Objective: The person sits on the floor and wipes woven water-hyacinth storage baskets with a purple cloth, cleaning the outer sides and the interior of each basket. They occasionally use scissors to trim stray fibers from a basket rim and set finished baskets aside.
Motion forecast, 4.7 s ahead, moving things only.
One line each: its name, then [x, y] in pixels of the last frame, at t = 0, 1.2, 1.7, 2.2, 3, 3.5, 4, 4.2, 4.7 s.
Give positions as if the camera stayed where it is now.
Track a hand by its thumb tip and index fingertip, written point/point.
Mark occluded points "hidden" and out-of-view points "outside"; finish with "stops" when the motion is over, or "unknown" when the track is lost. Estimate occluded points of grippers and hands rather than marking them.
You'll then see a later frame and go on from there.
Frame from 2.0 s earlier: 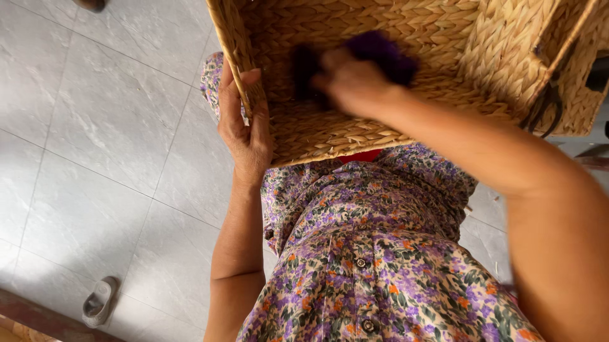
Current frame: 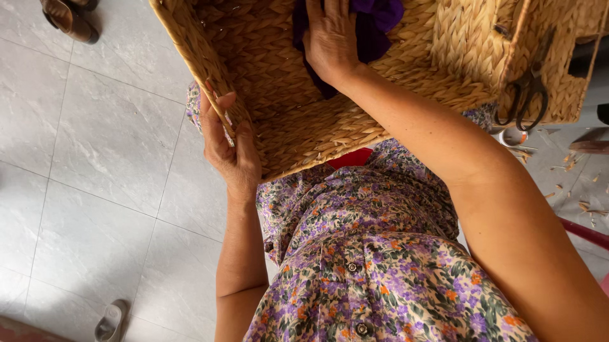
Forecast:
purple cloth: [366, 28] [375, 24] [304, 54] [375, 30] [325, 48] [294, 59] [387, 50] [394, 48] [275, 69]
woven water-hyacinth basket: [338, 76] [354, 72] [361, 66] [353, 69] [360, 75] [358, 72] [358, 72] [349, 70] [338, 73]
left hand: [239, 131]/[231, 97] [244, 127]/[237, 96] [244, 121]/[237, 89] [244, 123]/[238, 94] [248, 125]/[241, 93] [243, 125]/[237, 94] [247, 123]/[243, 90] [246, 120]/[239, 90] [236, 124]/[229, 92]
right hand: [319, 27]/outside [342, 15]/outside [301, 37]/[269, 16] [384, 13]/outside unknown

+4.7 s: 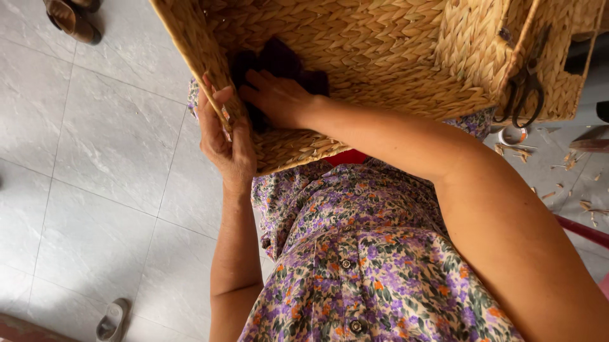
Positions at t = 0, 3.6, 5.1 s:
purple cloth: [276, 68] [503, 126] [472, 139]
woven water-hyacinth basket: [338, 71] outside outside
black scissors: [526, 81] [526, 81] [542, 84]
left hand: [236, 122]/[229, 90] outside [409, 118]/[421, 116]
right hand: [266, 113]/[246, 98] [539, 124]/[524, 103] [506, 106]/[502, 107]

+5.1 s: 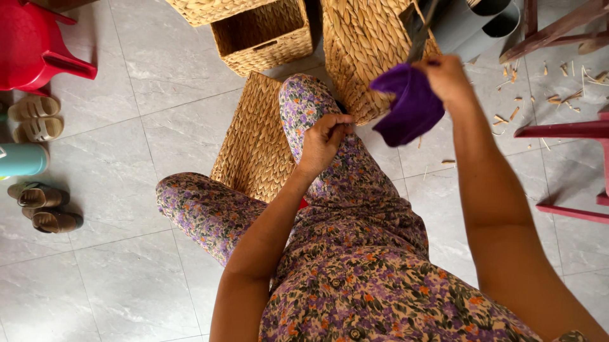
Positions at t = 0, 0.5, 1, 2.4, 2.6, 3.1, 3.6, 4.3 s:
purple cloth: [409, 105] outside outside [461, 70] [494, 68] [361, 47] [316, 88] [318, 84]
woven water-hyacinth basket: [371, 52] [371, 52] [371, 52] [361, 60] [338, 86] [199, 170] [229, 155] [246, 142]
left hand: [341, 127]/[349, 120] [345, 137]/[351, 131] [350, 139]/[357, 134] [306, 141]/[311, 133] [281, 142]/[282, 133] [243, 185]/[211, 134] [242, 157]/[219, 141] [220, 142]/[196, 122]
right hand: [414, 64]/[412, 65] outside outside [465, 19]/[456, 17] [491, 8]/[472, 8] [334, 4]/[326, 3] [292, 39]/[281, 35] [303, 123]/[298, 110]

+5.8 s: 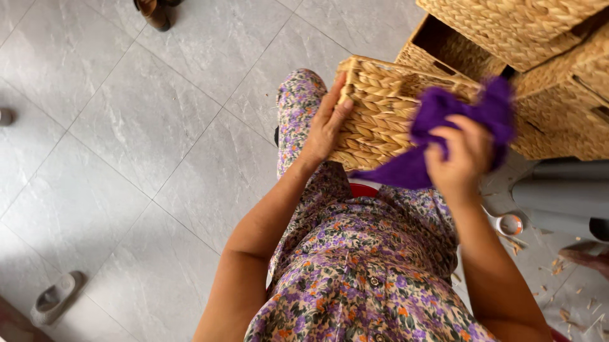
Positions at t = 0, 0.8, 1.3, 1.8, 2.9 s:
purple cloth: [447, 128] [391, 125] [413, 117] [401, 108] [473, 132]
woven water-hyacinth basket: [404, 119] [380, 122] stops
left hand: [348, 102]/[343, 76] [356, 121]/[348, 100] [407, 128]/[412, 103] [394, 89]/[409, 73] [413, 129]/[416, 115]
right hand: [434, 143]/[436, 133] [378, 119]/[383, 106] [444, 133]/[453, 88] [471, 117]/[466, 117] [467, 161]/[483, 114]

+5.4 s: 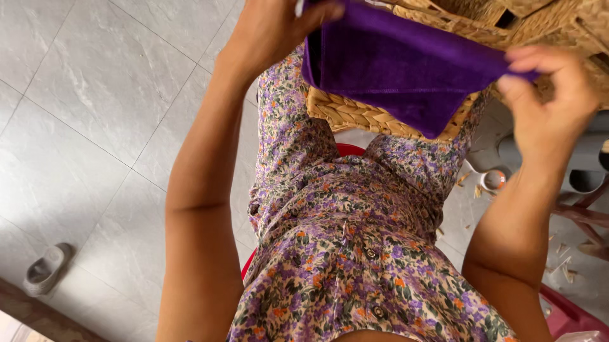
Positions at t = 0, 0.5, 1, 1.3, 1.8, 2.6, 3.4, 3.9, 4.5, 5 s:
purple cloth: [400, 68] [397, 71] [420, 87] [423, 87] [441, 93] [485, 104] [438, 74] [436, 67] [425, 96] [420, 84]
right hand: [505, 84]/[519, 69] [459, 100]/[462, 88] [474, 103]/[477, 92] [457, 100]/[461, 89] [476, 115]/[493, 91] [462, 127]/[517, 90] [465, 62]/[475, 32] [473, 49]/[488, 25] [438, 69]/[470, 54] [431, 103]/[450, 56]

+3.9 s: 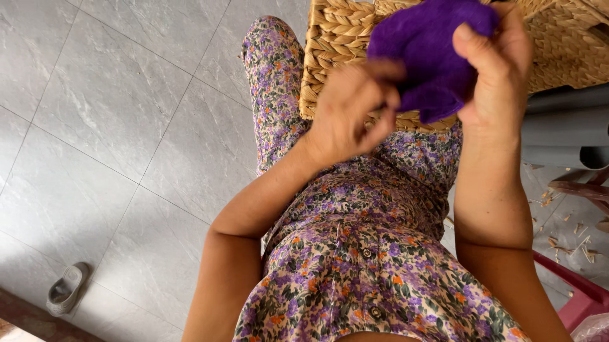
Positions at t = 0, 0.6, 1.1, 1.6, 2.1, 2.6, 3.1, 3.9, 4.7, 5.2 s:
purple cloth: [428, 57] [419, 87] [413, 76] [397, 92] [412, 85] [379, 69] [440, 87] [465, 59] [428, 92] [330, 87]
woven water-hyacinth basket: [381, 52] [381, 52] [381, 52] [381, 52] [381, 52] [399, 65] [386, 69] [372, 65] [377, 59] [384, 61]
left hand: [392, 113]/[392, 105] [410, 88]/[409, 51] [413, 65]/[406, 34] [417, 50]/[393, 2] [376, 91]/[388, 58] [328, 5]/[339, 10] [337, 0]/outside outside outside outside
right hand: [464, 35]/[477, 9] [429, 59]/[461, 41] [425, 94]/[441, 44] [374, 128]/[433, 53] [400, 126]/[417, 69] [351, 87]/[370, 58] [423, 102]/[429, 85] [440, 74]/[447, 58] [417, 112]/[418, 97] [331, 109]/[325, 89]

